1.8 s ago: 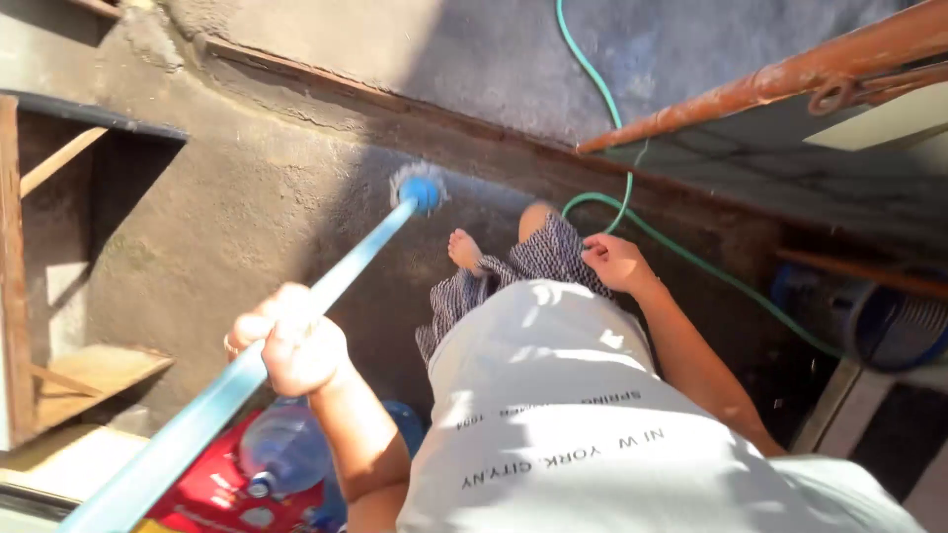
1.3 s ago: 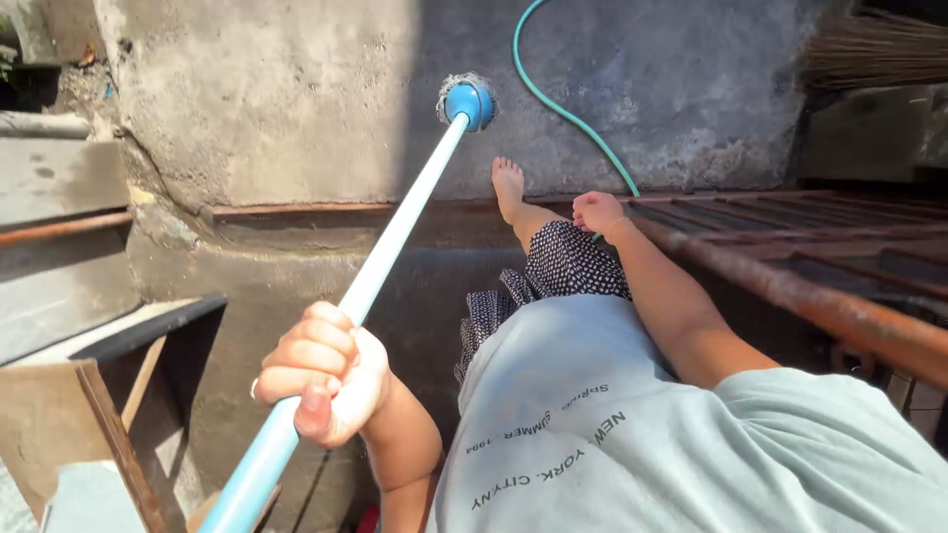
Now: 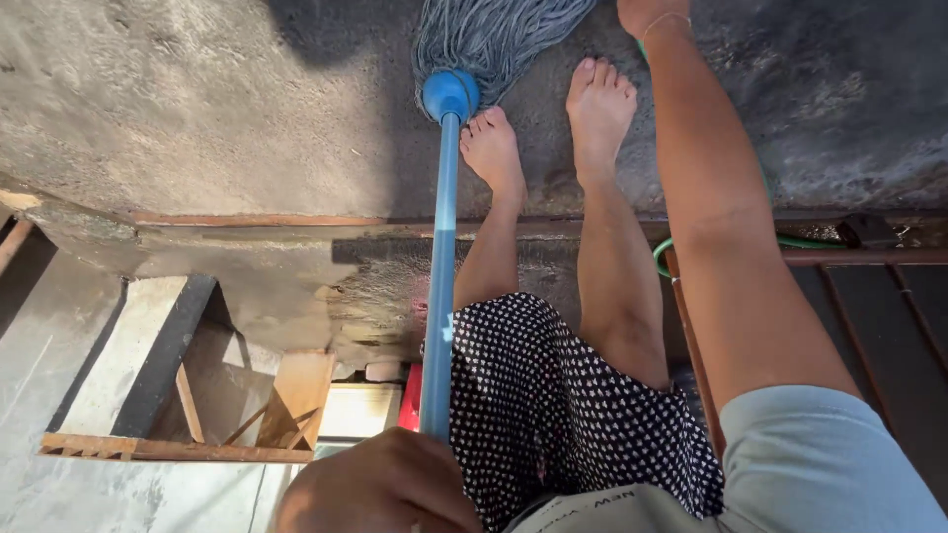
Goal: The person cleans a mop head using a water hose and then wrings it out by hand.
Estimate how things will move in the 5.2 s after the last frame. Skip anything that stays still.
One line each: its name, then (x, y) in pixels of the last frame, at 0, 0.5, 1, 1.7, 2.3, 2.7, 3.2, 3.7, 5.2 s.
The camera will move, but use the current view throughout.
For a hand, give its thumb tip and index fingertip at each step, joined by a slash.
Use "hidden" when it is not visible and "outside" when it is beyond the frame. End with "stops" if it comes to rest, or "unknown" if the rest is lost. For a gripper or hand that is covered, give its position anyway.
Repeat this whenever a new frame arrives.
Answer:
string mop with light blue handle: (444, 244) outside outside outside outside outside outside outside outside
green water hose: hidden (643, 159) (593, 440) (629, 411) outside outside (677, 442) (647, 394) (730, 280)
left hand: outside (553, 261)/(548, 241) (590, 369)/(559, 374) (561, 346)/(570, 326) (577, 294)/(572, 286) (629, 490)/(605, 445) (655, 504)/(621, 475) (684, 474)/(677, 447) (410, 492)/(442, 490)

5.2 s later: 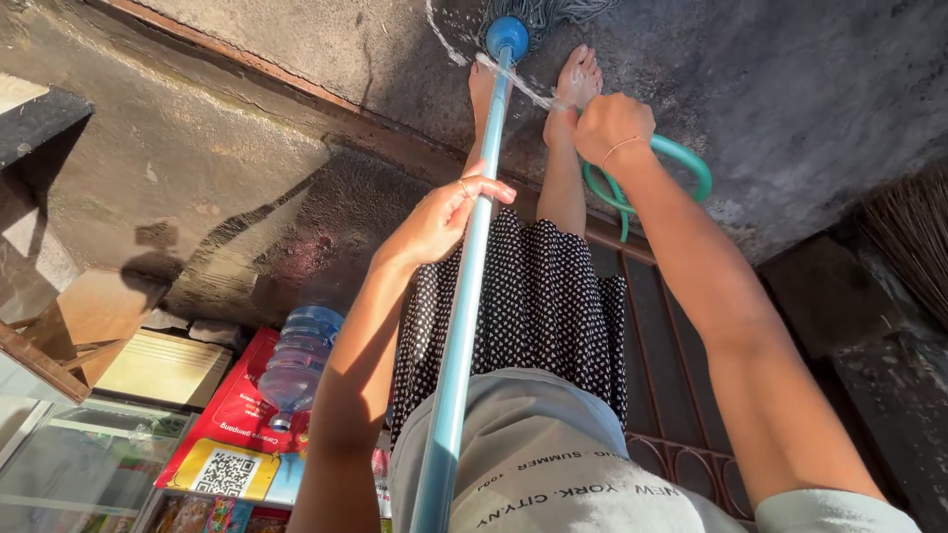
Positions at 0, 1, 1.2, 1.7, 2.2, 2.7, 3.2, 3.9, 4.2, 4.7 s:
string mop with light blue handle: (483, 200) (290, 444) (282, 448) (297, 448) (447, 332) (405, 232) (354, 230) (361, 231) (363, 234) (352, 235)
green water hose: (670, 148) (691, 180) (649, 233) (609, 203) (620, 187) (629, 187) (623, 211) (615, 198) (616, 191) (614, 203)
left hand: (482, 190)/(502, 196) outside outside outside (361, 461)/(369, 455) (344, 304)/(346, 311) (301, 279)/(311, 284) (321, 262)/(333, 265) (316, 271)/(325, 272) (304, 276)/(317, 274)
right hand: (566, 111)/(597, 127) (581, 136)/(616, 139) (608, 142)/(638, 148) (590, 149)/(615, 159) (655, 164)/(681, 176) (664, 164)/(679, 182) (617, 121)/(636, 135) (606, 95)/(632, 96) (602, 88)/(628, 93) (603, 75)/(627, 86)

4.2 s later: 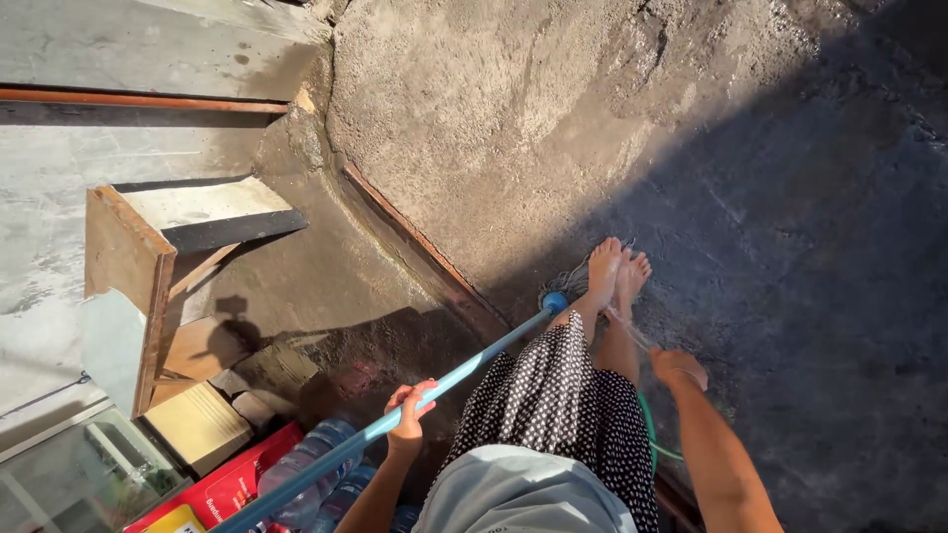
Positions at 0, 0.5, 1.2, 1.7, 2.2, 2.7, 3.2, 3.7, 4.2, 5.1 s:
string mop with light blue handle: (459, 373) (451, 371) (440, 377) (461, 371) (462, 359) (481, 351) (483, 350) (473, 350) (455, 370) (447, 396)
green water hose: (649, 422) (645, 432) (715, 387) (717, 424) (715, 381) (720, 373) (708, 387) (674, 421) (695, 414) (740, 395)
left hand: (416, 385)/(421, 388) (406, 385)/(413, 388) (414, 383)/(424, 379) (395, 387)/(403, 391) (399, 392)/(408, 395) (404, 402)/(410, 408) (417, 407)/(422, 416) (424, 394)/(428, 400) (422, 398)/(432, 405) (444, 399)/(452, 403)
right hand: (651, 343)/(672, 353) (655, 335)/(672, 348) (647, 327)/(661, 336) (670, 318)/(684, 336) (646, 323)/(664, 332) (644, 327)/(662, 335) (633, 337)/(651, 346) (652, 314)/(674, 325) (633, 323)/(659, 329) (655, 319)/(691, 316)

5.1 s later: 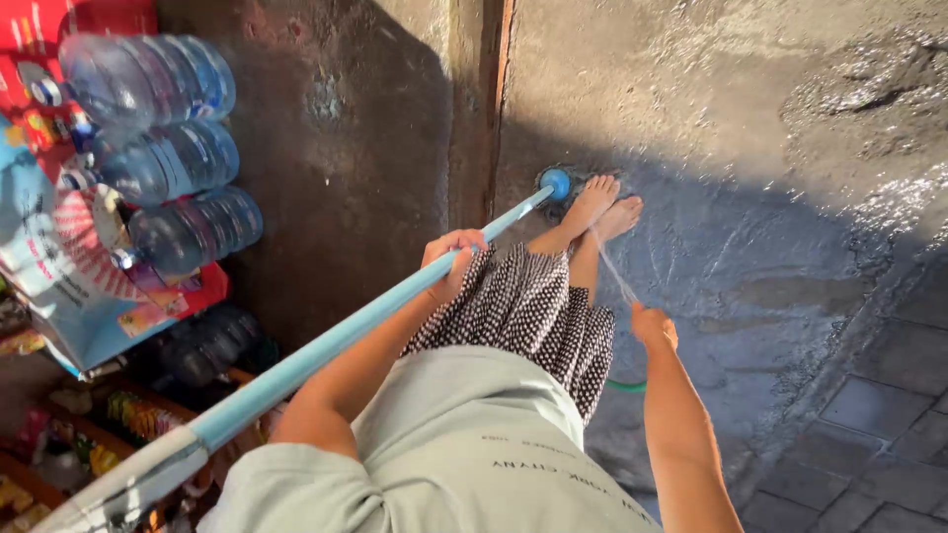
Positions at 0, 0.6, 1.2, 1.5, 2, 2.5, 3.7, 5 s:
string mop with light blue handle: (471, 246) (512, 220) (524, 211) (519, 206) (534, 211) (524, 225) (524, 202) (537, 189)
green water hose: (628, 386) (615, 375) (618, 399) (618, 383) (618, 367) (615, 375) (609, 375) (597, 370)
left hand: (467, 247)/(469, 254) (455, 228)/(451, 238) (448, 199)/(449, 208) (447, 189)/(449, 196) (454, 197)/(459, 200) (477, 216)/(478, 220) (477, 175)/(476, 176) (471, 150)/(469, 155)
right hand: (633, 299)/(650, 314) (653, 303)/(657, 319) (620, 329)/(619, 341) (620, 311)/(617, 325) (630, 298)/(622, 309) (625, 307)/(616, 318) (625, 310)/(618, 319) (619, 304)/(607, 317)

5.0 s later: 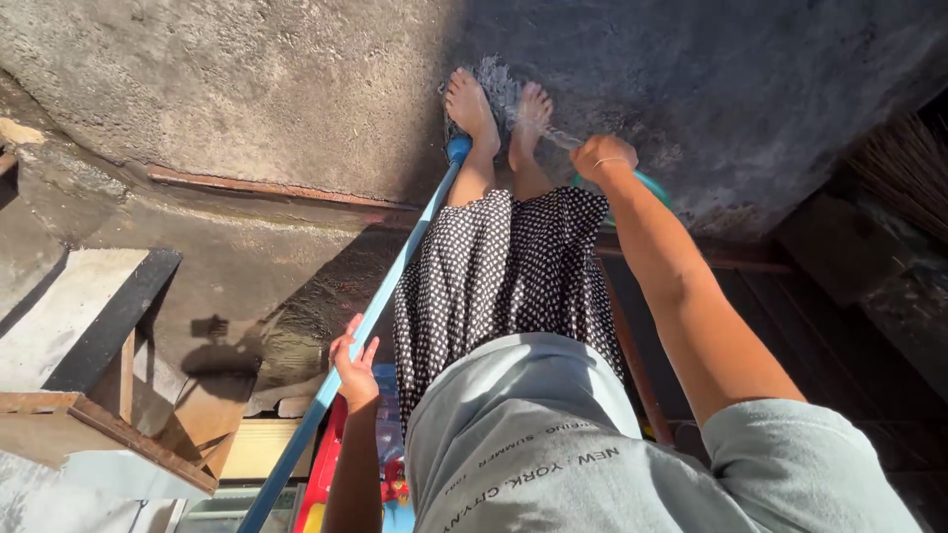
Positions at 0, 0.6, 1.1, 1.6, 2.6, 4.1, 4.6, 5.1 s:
string mop with light blue handle: (400, 264) (412, 278) (416, 268) (401, 263) (410, 306) (428, 278) (411, 270) (413, 262)
green water hose: (649, 185) (633, 173) (631, 190) (662, 158) (647, 124) (648, 114) (639, 101) (623, 111)
left hand: (346, 338)/(352, 337) (377, 339)/(384, 335) (373, 333)/(383, 331) (357, 320)/(368, 320) (386, 343)/(397, 337) (403, 345)/(414, 339) (395, 338)/(406, 330) (395, 342)/(408, 334)
right hand: (570, 147)/(590, 155) (550, 149)/(565, 153) (551, 150)/(568, 153) (575, 129)/(589, 131) (560, 112)/(573, 114) (563, 110)/(573, 111) (549, 97)/(569, 94) (536, 106)/(557, 103)

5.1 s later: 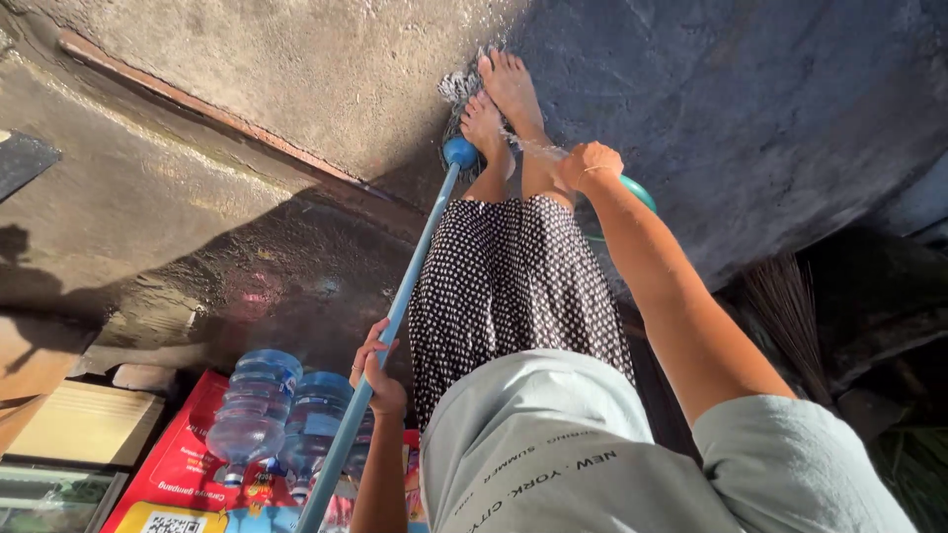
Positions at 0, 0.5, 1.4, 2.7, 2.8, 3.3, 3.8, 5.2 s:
string mop with light blue handle: (413, 269) (418, 283) (456, 286) (508, 353) (513, 360) (504, 329) (482, 291) (463, 299)
green water hose: (638, 191) (646, 209) (612, 282) (614, 289) (614, 289) (632, 322) (564, 255) (663, 252)
left hand: (372, 349)/(387, 344) (381, 351)/(395, 346) (411, 302)/(427, 307) (469, 401)/(459, 415) (475, 410)/(461, 420) (460, 378)/(461, 389) (442, 339)/(444, 341) (420, 362)/(418, 374)
right hand: (566, 158)/(581, 161) (572, 185)/(583, 187) (580, 238)/(581, 249) (576, 275)/(577, 283) (582, 270)/(584, 279) (608, 263)/(610, 271) (594, 222)/(598, 230) (610, 209)/(609, 216)

